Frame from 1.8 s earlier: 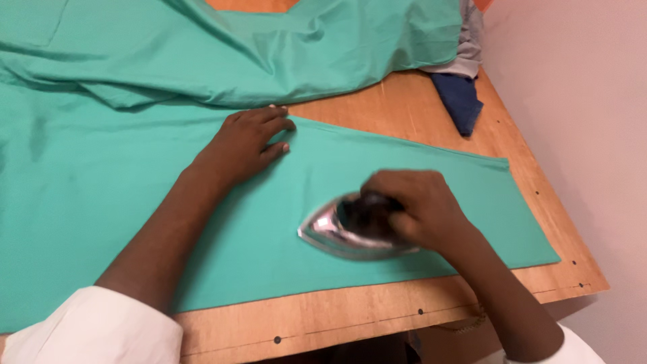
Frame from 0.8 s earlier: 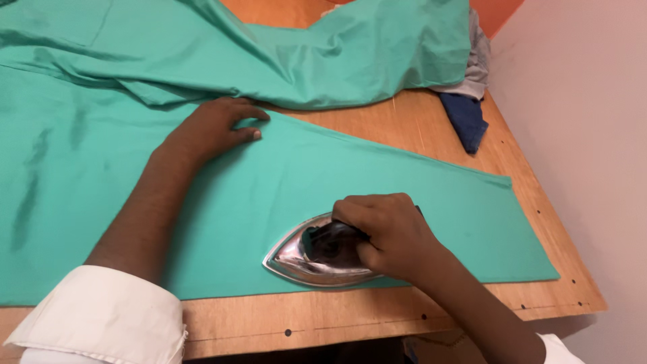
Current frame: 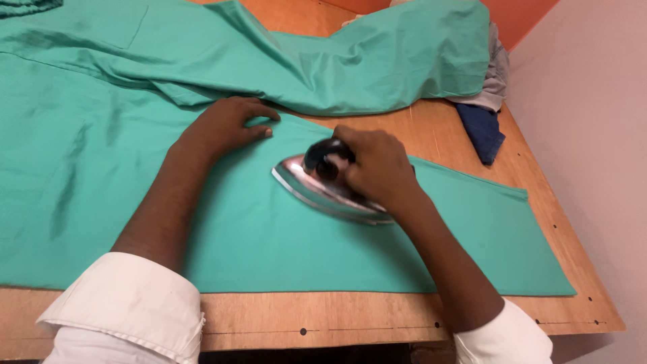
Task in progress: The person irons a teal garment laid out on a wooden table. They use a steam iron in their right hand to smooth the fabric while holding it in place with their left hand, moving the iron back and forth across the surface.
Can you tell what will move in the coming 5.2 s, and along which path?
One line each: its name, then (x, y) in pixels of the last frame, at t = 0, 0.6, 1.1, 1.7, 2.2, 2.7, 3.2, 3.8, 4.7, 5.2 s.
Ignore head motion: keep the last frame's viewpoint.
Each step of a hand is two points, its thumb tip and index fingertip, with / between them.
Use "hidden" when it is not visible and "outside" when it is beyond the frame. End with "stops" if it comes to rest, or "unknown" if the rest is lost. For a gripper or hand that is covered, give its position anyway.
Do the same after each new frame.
chrome iron with black handle: (332, 184) (293, 224) (292, 160) (243, 233) (238, 174) (202, 248) (408, 253) (469, 249) (492, 234) (516, 249)
left hand: (270, 135)/(275, 118) (233, 127)/(241, 104) (173, 118)/(181, 99) (172, 116)/(178, 99) (170, 118)/(174, 100) (166, 118)/(172, 100) (157, 117)/(164, 97) (262, 178)/(272, 163) (370, 311)/(363, 257) (366, 307)/(357, 255)
right hand: (334, 157)/(341, 148) (315, 202)/(309, 191) (304, 130)/(301, 117) (275, 214)/(260, 201) (246, 143)/(241, 126) (232, 230)/(211, 219) (453, 249)/(433, 233) (481, 238)/(492, 225) (512, 221)/(516, 216) (543, 238)/(545, 230)

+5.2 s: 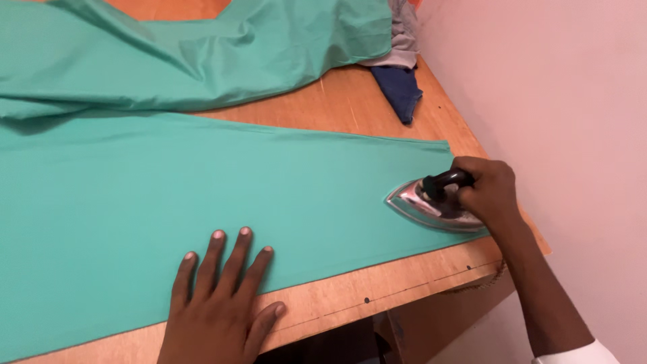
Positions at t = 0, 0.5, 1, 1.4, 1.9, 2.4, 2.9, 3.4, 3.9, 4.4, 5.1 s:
chrome iron with black handle: (438, 202) (335, 231) (315, 168) (376, 155) (431, 160) (377, 183) (303, 182) (287, 160) (264, 207) (246, 166) (219, 163)
left hand: (279, 302)/(263, 250) (277, 308)/(239, 243) (280, 307)/(246, 248) (279, 307)/(247, 249) (280, 307)/(246, 248) (277, 309)/(250, 251) (272, 308)/(259, 256) (269, 307)/(251, 256) (272, 333)/(261, 280) (275, 340)/(262, 290) (149, 346)/(147, 322)
right hand: (460, 186)/(459, 178) (363, 211)/(355, 201) (316, 144)/(323, 134) (384, 133)/(385, 122) (451, 141)/(443, 133) (396, 163)/(389, 153) (305, 155)/(314, 144) (288, 130)/(288, 122) (272, 183)/(277, 168) (247, 135)/(245, 125) (215, 132)/(219, 119)

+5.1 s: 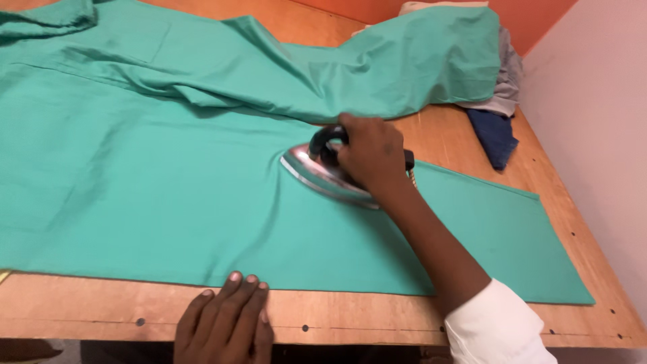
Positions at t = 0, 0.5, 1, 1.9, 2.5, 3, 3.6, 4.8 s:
chrome iron with black handle: (334, 170) (325, 188) (311, 189) (281, 197) (272, 166) (249, 154) (224, 177) (222, 202)
left hand: (259, 306)/(259, 286) (255, 310)/(255, 285) (262, 316)/(260, 289) (178, 239)/(154, 190) (179, 240)/(143, 194) (186, 243)/(133, 192) (185, 244)/(118, 193) (192, 256)/(93, 196)
right hand: (338, 144)/(344, 133) (327, 163)/(334, 150) (316, 164)/(323, 152) (293, 172)/(298, 161) (272, 137)/(275, 126) (253, 123)/(258, 114) (235, 148)/(231, 139) (226, 174)/(217, 163)

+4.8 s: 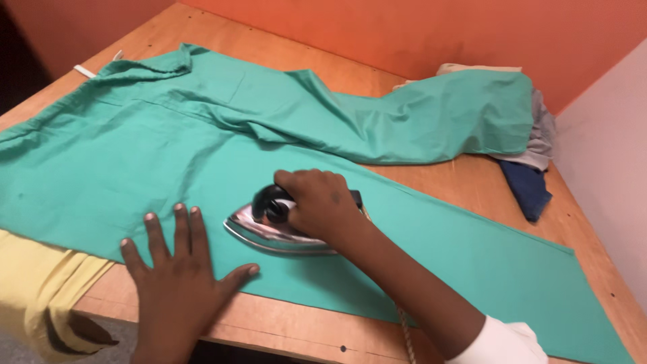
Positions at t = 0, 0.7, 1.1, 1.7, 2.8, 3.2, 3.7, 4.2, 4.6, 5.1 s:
chrome iron with black handle: (283, 224) (489, 270) (400, 261) (409, 256) (514, 314) (521, 280) (591, 302) (575, 335) (603, 339) (615, 347)
left hand: (255, 268)/(188, 208) (248, 264)/(194, 213) (243, 253)/(192, 206) (429, 242)/(431, 207) (546, 310)/(571, 278) (555, 270)/(572, 242) (635, 299)/outside (619, 332)/outside (645, 341)/outside (577, 301)/(563, 274)
right hand: (289, 201)/(284, 191) (505, 244)/(512, 210) (455, 209)/(450, 190) (587, 299)/(583, 272) (599, 304)/(599, 280) (607, 301)/(616, 270) outside outside outside outside

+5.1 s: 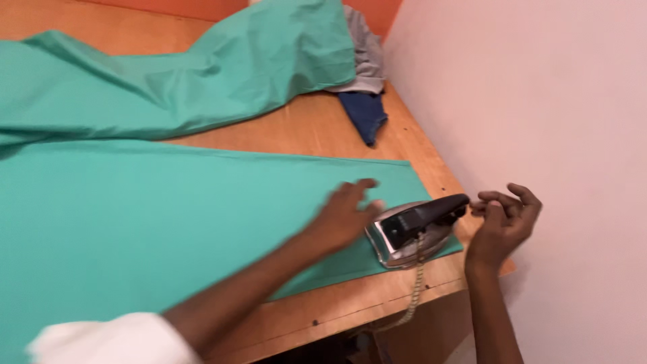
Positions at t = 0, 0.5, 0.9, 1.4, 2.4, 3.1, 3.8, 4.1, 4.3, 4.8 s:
chrome iron with black handle: (414, 232) (395, 232) (393, 224) (400, 206) (354, 178) (326, 182) (340, 239) (327, 208) (312, 178) (295, 241)
left hand: (380, 206)/(372, 184) (156, 207)/(163, 181) (155, 203)/(162, 177) (155, 203)/(160, 178) (155, 205)/(160, 179) (151, 206)/(156, 180) (152, 204)/(157, 177) (154, 203)/(159, 177) (151, 205)/(159, 178) (148, 209)/(154, 181)
right hand: (493, 202)/(511, 186) (436, 196)/(431, 194) (403, 179)/(397, 188) (399, 179)/(393, 173) (357, 154)/(353, 143) (332, 164)/(328, 158) (361, 231)/(350, 220) (337, 191)/(331, 181) (318, 159)/(312, 150) (313, 228)/(306, 216)

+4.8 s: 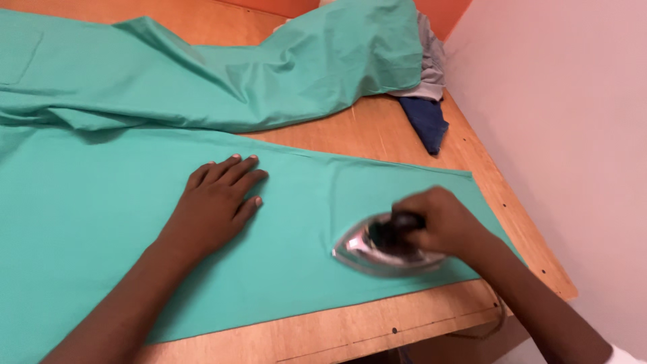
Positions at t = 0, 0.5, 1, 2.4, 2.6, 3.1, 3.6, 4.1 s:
chrome iron with black handle: (387, 245) (359, 185) (353, 250) (302, 234) (294, 180) (277, 248) (263, 195) (251, 217)
left hand: (256, 201)/(259, 175) (255, 200)/(258, 176) (248, 197)/(250, 172) (214, 176)/(218, 157) (210, 176)/(212, 156) (200, 169)/(198, 148) (127, 186)/(128, 156) (67, 183)/(74, 157)
right hand: (408, 235)/(402, 222) (367, 163)/(366, 155) (375, 239)/(365, 227) (315, 212)/(312, 204) (294, 153)/(289, 141) (293, 230)/(285, 220) (264, 169)/(264, 159) (253, 195)/(243, 182)

